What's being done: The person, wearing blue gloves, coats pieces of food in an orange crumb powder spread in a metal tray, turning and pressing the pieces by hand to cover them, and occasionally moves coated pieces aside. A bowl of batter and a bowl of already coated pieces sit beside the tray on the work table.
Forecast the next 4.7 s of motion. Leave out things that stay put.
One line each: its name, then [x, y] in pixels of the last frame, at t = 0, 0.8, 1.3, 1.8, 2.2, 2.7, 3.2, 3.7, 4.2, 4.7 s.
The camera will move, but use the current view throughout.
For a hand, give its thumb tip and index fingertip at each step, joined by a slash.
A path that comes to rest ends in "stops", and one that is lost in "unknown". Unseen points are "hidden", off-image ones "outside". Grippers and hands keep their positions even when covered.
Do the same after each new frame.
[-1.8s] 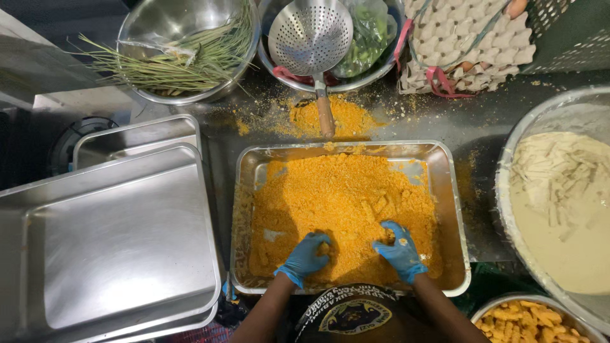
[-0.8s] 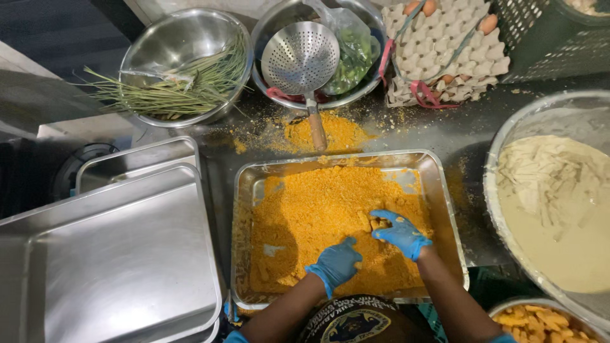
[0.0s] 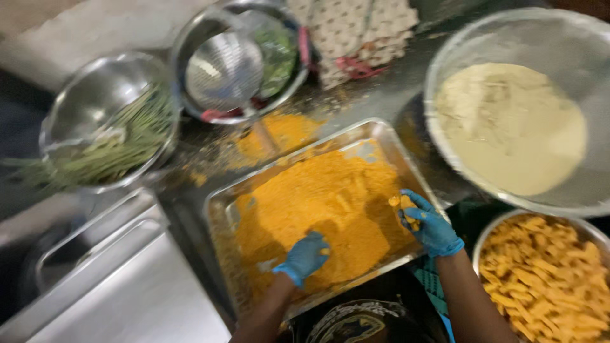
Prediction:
handful of crumb-coated food sticks: hidden hidden hidden hidden hidden hidden hidden [298, 247] [276, 241] [380, 216]
handful of crumb-coated food sticks: hidden hidden hidden hidden hidden hidden [341, 192] [340, 182] [350, 179] [422, 203]
left hand: [325, 256]/[325, 251] [558, 264]/[540, 263] [498, 254]/[495, 262] [245, 212]/[231, 211] [297, 202]/[293, 207] [312, 238]/[302, 222] [338, 250]/[325, 225] [294, 234]/[294, 230] [285, 239]/[281, 234] [382, 202]/[384, 194]
right hand: [407, 212]/[399, 194] [606, 289]/outside [531, 281]/[531, 265] [355, 165]/[355, 156] [336, 201]/[330, 175] [344, 201]/[344, 184] [338, 204]/[332, 186] [334, 192]/[329, 178] [337, 180]/[335, 177] [424, 199]/[413, 198]

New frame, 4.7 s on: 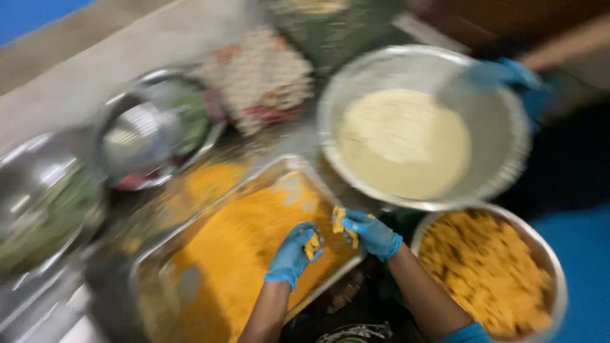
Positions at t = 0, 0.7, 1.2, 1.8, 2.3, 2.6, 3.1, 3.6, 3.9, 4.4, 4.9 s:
handful of crumb-coated food sticks: hidden hidden hidden hidden hidden hidden [280, 242] [277, 242] [333, 225] [316, 231] [298, 226]
left hand: [310, 232]/[312, 224] [473, 249]/[461, 244] [219, 294]/[217, 294] [222, 312]/[221, 317] [241, 270]/[249, 263] [234, 291]/[227, 282] [237, 256]/[246, 253] [251, 236]/[249, 233] [290, 236]/[283, 219] [264, 219]/[261, 218] [273, 211]/[270, 205]
right hand: [343, 221]/[335, 222] [507, 275]/[536, 269] [349, 245]/[341, 234] [319, 255]/[299, 253] [279, 241]/[269, 239] [301, 239]/[290, 226] [275, 229]/[270, 227] [271, 221]/[264, 226] [330, 209]/[324, 212] [310, 217]/[303, 219] [298, 206]/[288, 213]

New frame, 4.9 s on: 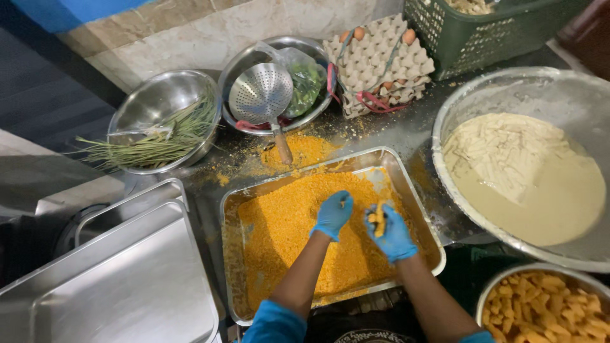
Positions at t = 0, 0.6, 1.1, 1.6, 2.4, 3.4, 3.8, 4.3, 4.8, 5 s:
handful of crumb-coated food sticks: [377, 219] [404, 230] [446, 269] hidden hidden hidden hidden hidden hidden hidden
single crumb-coated food stick: hidden hidden hidden hidden hidden hidden hidden [380, 248] [400, 231] [456, 256]
left hand: [357, 196]/[354, 190] [389, 216]/[387, 202] [338, 214]/[339, 206] [307, 223]/[307, 218] [297, 229]/[303, 229] [302, 211]/[305, 212] [273, 243]/[271, 237] [297, 256]/[283, 243] [311, 243]/[301, 229] [322, 244]/[306, 223]
right hand: [384, 200]/[372, 203] [416, 212]/[401, 211] [459, 253]/[442, 246] outside [342, 222]/[336, 221] [322, 207]/[320, 201] [365, 231]/[352, 218] [379, 250]/[371, 239] [407, 225]/[405, 217] [466, 253]/[461, 241]

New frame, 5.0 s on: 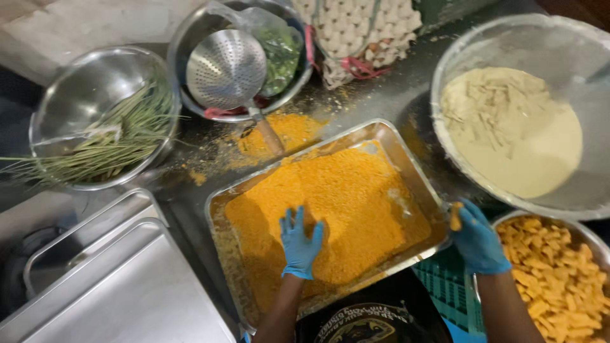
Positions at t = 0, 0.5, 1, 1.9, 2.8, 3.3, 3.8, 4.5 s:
metal tray of orange crumbs: [324, 219] [324, 219] [344, 205] [338, 207] [340, 212] stops
left hand: [322, 227]/[301, 208] [306, 266]/[296, 261] [273, 294]/[257, 290] [300, 299]/[293, 287] [305, 228]/[280, 217] [295, 205]/[279, 190] [335, 245]/[318, 226] [288, 272]/[286, 272]
right hand: [464, 212]/[457, 201] [487, 235]/[479, 234] [430, 208]/[427, 208] [434, 207]/[435, 210] [355, 184]/[362, 155] [342, 186]/[335, 162] [347, 201]/[341, 194] [329, 203]/[325, 194]

